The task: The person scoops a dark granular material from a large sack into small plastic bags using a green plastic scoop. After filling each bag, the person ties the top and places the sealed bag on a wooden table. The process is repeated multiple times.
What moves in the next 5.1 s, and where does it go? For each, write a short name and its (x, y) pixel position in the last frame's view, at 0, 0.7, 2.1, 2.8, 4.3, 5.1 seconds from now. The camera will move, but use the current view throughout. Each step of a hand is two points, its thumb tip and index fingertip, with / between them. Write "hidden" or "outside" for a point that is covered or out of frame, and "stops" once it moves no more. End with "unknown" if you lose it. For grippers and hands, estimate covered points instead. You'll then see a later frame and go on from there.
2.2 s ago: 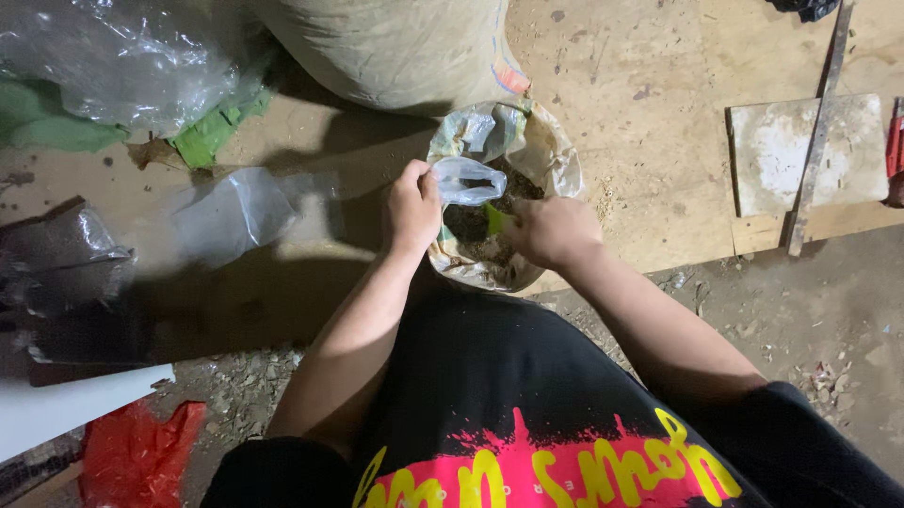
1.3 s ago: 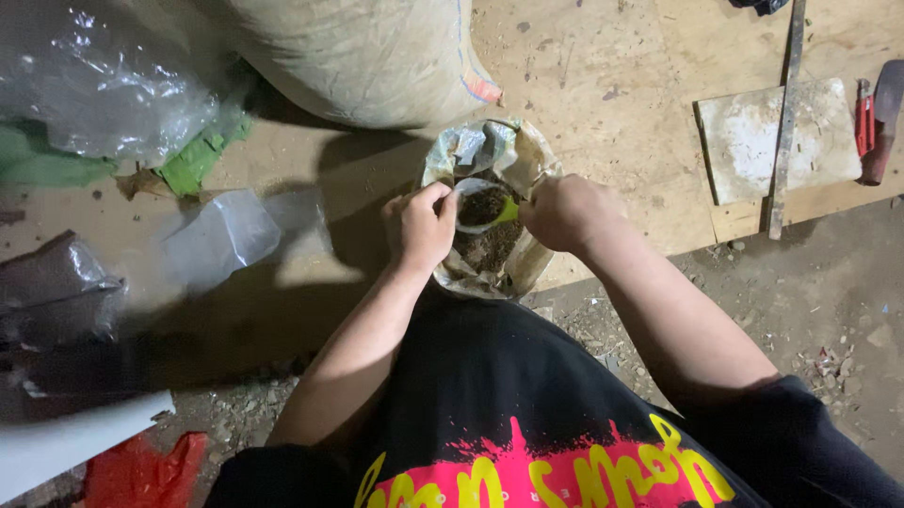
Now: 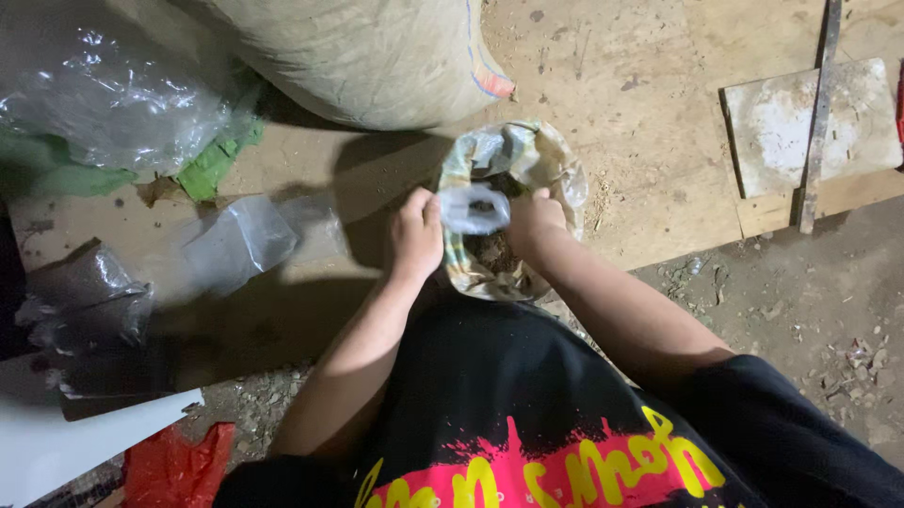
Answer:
green plastic scoop: hidden hidden (529, 200) (497, 204) (460, 190) (436, 213)
small clear plastic bag: (473, 210) (504, 248) (481, 229) (470, 223) (493, 245) (490, 240)
left hand: (436, 197)/(440, 209) (474, 258)/(475, 251) (452, 217)/(450, 217) (441, 214)/(440, 217) (470, 254)/(469, 257) (462, 247)/(458, 243)
right hand: (523, 226)/(530, 212) (508, 214)/(503, 203) (559, 212)/(553, 208) (542, 229)/(537, 211) (489, 208)/(491, 203) (463, 207)/(458, 209)

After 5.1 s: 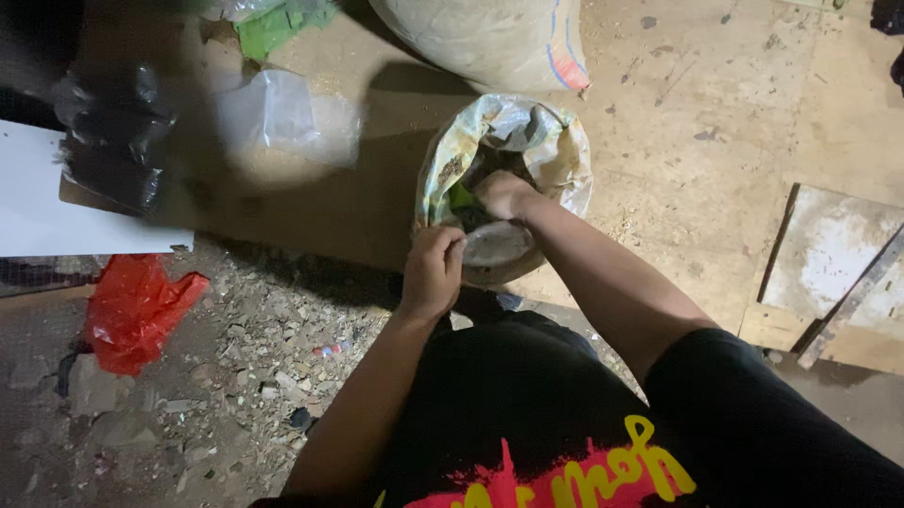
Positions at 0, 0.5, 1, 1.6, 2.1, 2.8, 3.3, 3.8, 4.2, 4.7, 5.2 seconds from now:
green plastic scoop: (460, 196) (481, 192) (543, 206) (527, 232) (531, 216) (531, 169) (524, 195) (499, 166) (491, 173) (480, 183) (514, 189)
small clear plastic bag: (493, 246) (485, 241) (499, 233) (491, 237) (496, 227) (497, 226) (484, 244) (463, 246) (461, 245) (468, 246) (478, 240)
left hand: (462, 242)/(460, 236) (461, 227)/(455, 226) (478, 209)/(471, 212) (482, 209)/(479, 210) (480, 209)/(479, 209) (475, 217)/(469, 208) (460, 228)/(459, 228) (449, 236)/(446, 236) (446, 237)/(445, 232) (449, 233)/(445, 232) (457, 221)/(452, 217)
right hand: (489, 200)/(484, 199) (507, 203)/(508, 202) (581, 231)/(572, 226) (542, 267)/(549, 248) (545, 267)/(557, 248) (525, 236)/(537, 234) (552, 239)/(554, 243) (503, 201)/(509, 204) (498, 216)/(503, 217) (498, 208)/(497, 215) (543, 218)/(534, 221)

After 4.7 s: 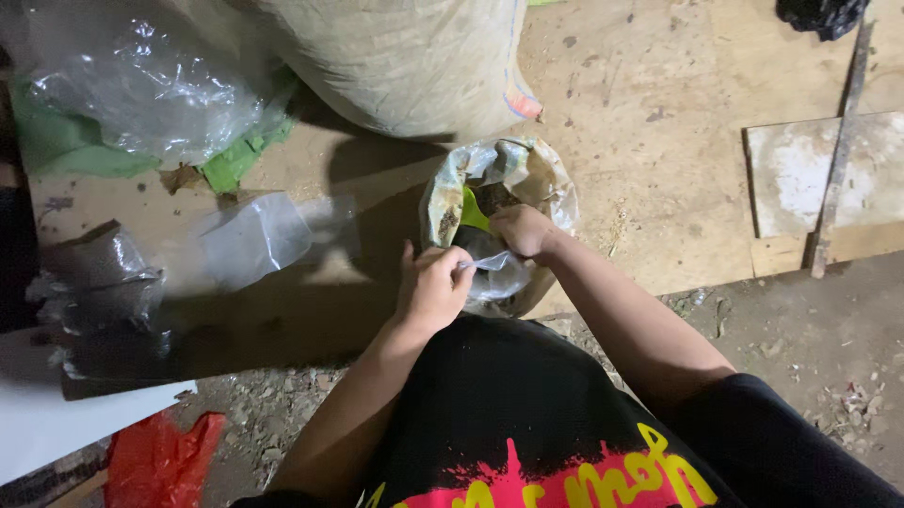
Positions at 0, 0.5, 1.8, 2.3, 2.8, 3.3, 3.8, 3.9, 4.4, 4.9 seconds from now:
green plastic scoop: (472, 212) (517, 210) (497, 229) (484, 248) (474, 261) (466, 249) (480, 256) (490, 255) (527, 222) (497, 185)
small clear plastic bag: (493, 274) (501, 266) (487, 205) (484, 204) (485, 204) (480, 203) (476, 204) (474, 204) (468, 214) (466, 217)
left hand: (472, 267)/(467, 267) (475, 254)/(470, 252) (459, 207)/(456, 205) (457, 209)/(454, 207) (457, 211)/(453, 208) (450, 205)/(448, 205) (448, 205)/(444, 205) (447, 207)/(443, 204) (443, 214)/(441, 214) (447, 213)/(439, 212)
right hand: (496, 229)/(496, 236) (553, 228)/(543, 233) (507, 257)/(510, 257) (491, 292)/(495, 287) (491, 270)/(495, 269) (480, 260)/(483, 251) (494, 265)/(498, 256) (505, 266)/(510, 251) (567, 231)/(560, 221) (533, 207)/(528, 188)

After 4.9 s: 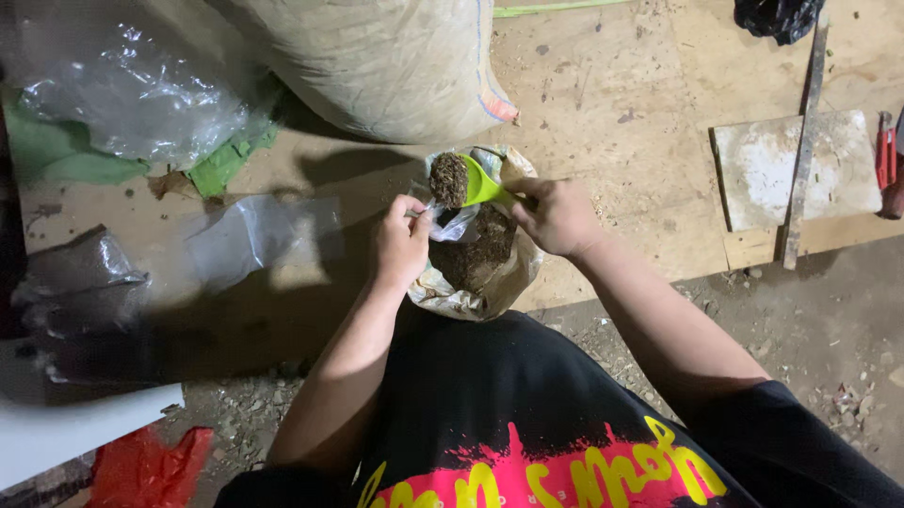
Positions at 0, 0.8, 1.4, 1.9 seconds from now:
green plastic scoop: (475, 183) (491, 186) (482, 200) hidden
small clear plastic bag: (448, 216) (445, 209) (471, 266) (466, 290)
left hand: (429, 213)/(422, 212) (427, 218)/(416, 215) (445, 262)/(447, 260) (435, 295)/(437, 287)
right hand: (509, 203)/(504, 185) (538, 213)/(534, 198) (532, 216)/(517, 210) (455, 243)/(456, 238)

